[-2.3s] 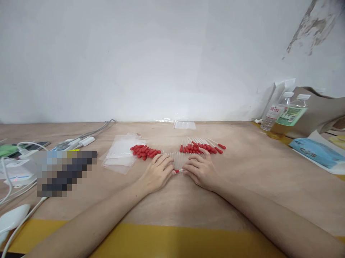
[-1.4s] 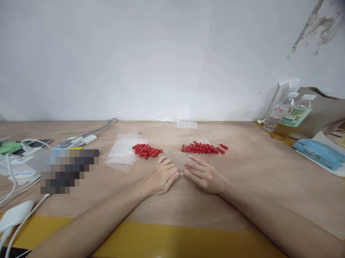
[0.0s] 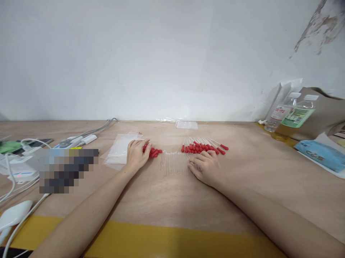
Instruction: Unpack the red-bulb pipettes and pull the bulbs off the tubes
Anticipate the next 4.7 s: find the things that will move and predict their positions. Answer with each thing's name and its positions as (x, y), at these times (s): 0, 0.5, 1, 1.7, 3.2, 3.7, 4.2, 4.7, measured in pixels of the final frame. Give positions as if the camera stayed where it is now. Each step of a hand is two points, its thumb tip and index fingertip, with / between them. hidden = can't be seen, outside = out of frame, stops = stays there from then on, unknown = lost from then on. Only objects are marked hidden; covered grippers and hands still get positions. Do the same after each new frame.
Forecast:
red rubber bulb: (183, 149) (183, 149) (178, 155) (171, 163) (179, 172) (179, 168) (177, 172) (171, 169)
clear pipette tube: hidden hidden hidden (183, 163) (184, 172) (185, 169) (183, 172) (196, 166)
left hand: (151, 144)/(150, 141) (166, 148)/(169, 145) (185, 147)/(180, 148) (173, 164)/(168, 165) (180, 173)/(178, 176) (179, 170)/(180, 167) (178, 171)/(176, 172) (170, 168)/(170, 172)
right hand: (191, 164)/(191, 163) (191, 163)/(191, 162) (193, 162)/(196, 165) (187, 170)/(183, 156) (189, 172)/(185, 171) (188, 171)/(185, 170) (189, 173)/(184, 173) (202, 165)/(194, 164)

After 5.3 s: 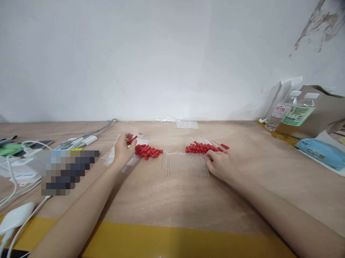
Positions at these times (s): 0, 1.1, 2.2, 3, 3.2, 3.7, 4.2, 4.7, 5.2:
red rubber bulb: (187, 150) (187, 150) (178, 159) (183, 170) (183, 171) (180, 174) (143, 140) (132, 140) hidden
clear pipette tube: hidden hidden (187, 150) (188, 170) (188, 172) (188, 174) (208, 156) (205, 164) (206, 165)
left hand: (136, 140)/(133, 135) (177, 149)/(169, 153) (175, 163)/(173, 163) (184, 172)/(184, 169) (183, 172)/(181, 172) (179, 173)/(177, 177) (142, 143)/(146, 139) (138, 140)/(134, 137) (143, 136)/(142, 136)
right hand: (209, 158)/(208, 159) (205, 155)/(206, 158) (202, 162)/(201, 146) (192, 172)/(184, 168) (193, 174)/(184, 170) (201, 175)/(191, 172) (213, 159)/(209, 156) (205, 162)/(204, 162) (202, 164)/(204, 160)

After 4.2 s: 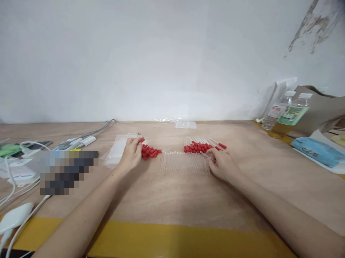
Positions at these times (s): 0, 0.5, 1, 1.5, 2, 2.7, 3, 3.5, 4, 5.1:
red rubber bulb: (142, 140) (131, 140) hidden hidden hidden hidden hidden hidden hidden hidden
clear pipette tube: (205, 156) (203, 163) (204, 164) hidden hidden hidden hidden hidden hidden hidden
red rubber bulb: hidden (186, 150) (186, 150) (194, 140) (188, 138) (182, 167) (183, 169) (183, 169) (163, 152) (132, 144)
clear pipette tube: hidden hidden hidden hidden (193, 132) (190, 168) (188, 169) (188, 170) (206, 150) (207, 163)
left hand: (141, 142)/(145, 139) (136, 140)/(133, 137) (142, 136)/(141, 136) (200, 141)/(195, 140) (186, 138)/(185, 136) (178, 170)/(182, 168) (184, 173)/(186, 168) (183, 170)/(182, 171) (161, 153)/(165, 155) (134, 141)/(131, 140)
right hand: (211, 158)/(207, 155) (203, 161)/(202, 161) (200, 163)/(202, 159) (210, 156)/(209, 157) (211, 155)/(209, 154) (193, 170)/(186, 164) (192, 172)/(185, 168) (194, 171)/(187, 171) (214, 153)/(210, 152) (207, 162)/(208, 162)

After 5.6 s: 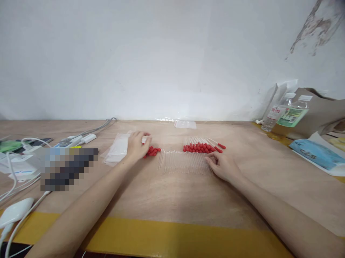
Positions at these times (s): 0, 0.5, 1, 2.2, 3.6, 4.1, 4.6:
red rubber bulb: (185, 148) (181, 146) (177, 144) (181, 169) (130, 140) hidden hidden
clear pipette tube: hidden hidden (185, 135) (186, 169) (213, 161) (212, 162) hidden
left hand: (150, 138)/(149, 137) (191, 151)/(186, 148) (176, 146)/(175, 146) (184, 171)/(182, 172) (133, 141)/(131, 138) (138, 141)/(138, 136) (184, 144)/(180, 148)
right hand: (207, 158)/(208, 158) (211, 155)/(211, 158) (211, 152)/(211, 147) (190, 172)/(183, 169) (217, 162)/(213, 159) (214, 159)/(211, 163) (215, 157)/(215, 164)

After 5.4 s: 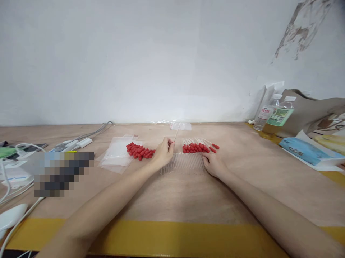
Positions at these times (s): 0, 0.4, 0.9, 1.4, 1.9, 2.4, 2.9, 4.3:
red rubber bulb: (172, 144) (164, 156) (172, 164) (175, 171) (153, 153) (143, 144) hidden hidden
clear pipette tube: (177, 132) (175, 151) (181, 164) (181, 171) (200, 158) (195, 163) hidden hidden
red rubber bulb: hidden hidden hidden hidden hidden hidden (183, 149) (176, 142)
left hand: (173, 144)/(172, 144) (165, 159)/(167, 156) (173, 166)/(173, 165) (177, 172)/(173, 173) (156, 158)/(155, 163) (144, 146)/(140, 142) (154, 157)/(151, 154) (175, 145)/(175, 147)
right hand: (205, 158)/(201, 160) (206, 155)/(203, 159) (185, 168)/(181, 159) (183, 173)/(179, 171) (200, 160)/(195, 157) (196, 157)/(194, 157) (191, 162)/(190, 161) (199, 156)/(197, 151)

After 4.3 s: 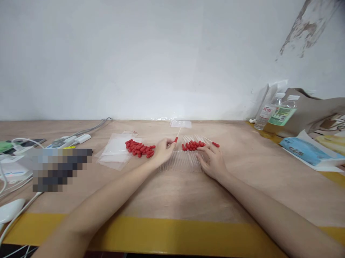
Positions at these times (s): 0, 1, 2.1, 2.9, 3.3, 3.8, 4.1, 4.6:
red rubber bulb: (176, 140) (173, 170) (161, 169) (134, 141) hidden hidden hidden hidden
clear pipette tube: (180, 129) (178, 170) (179, 170) (186, 160) (186, 161) hidden hidden hidden
red-bulb pipette: hidden hidden hidden (183, 144) (183, 144) (184, 145) (174, 135) (168, 158)
left hand: (175, 143)/(174, 144) (174, 172)/(173, 171) (162, 170)/(159, 176) (139, 141)/(138, 138) (162, 146)/(162, 145) (184, 142)/(181, 140) (178, 136)/(175, 137) (165, 161)/(165, 159)
right hand: (198, 154)/(197, 149) (182, 173)/(174, 170) (192, 173)/(182, 169) (189, 157)/(188, 159) (185, 161)/(186, 155) (189, 178)/(185, 162) (187, 173)/(186, 160) (180, 168)/(177, 153)

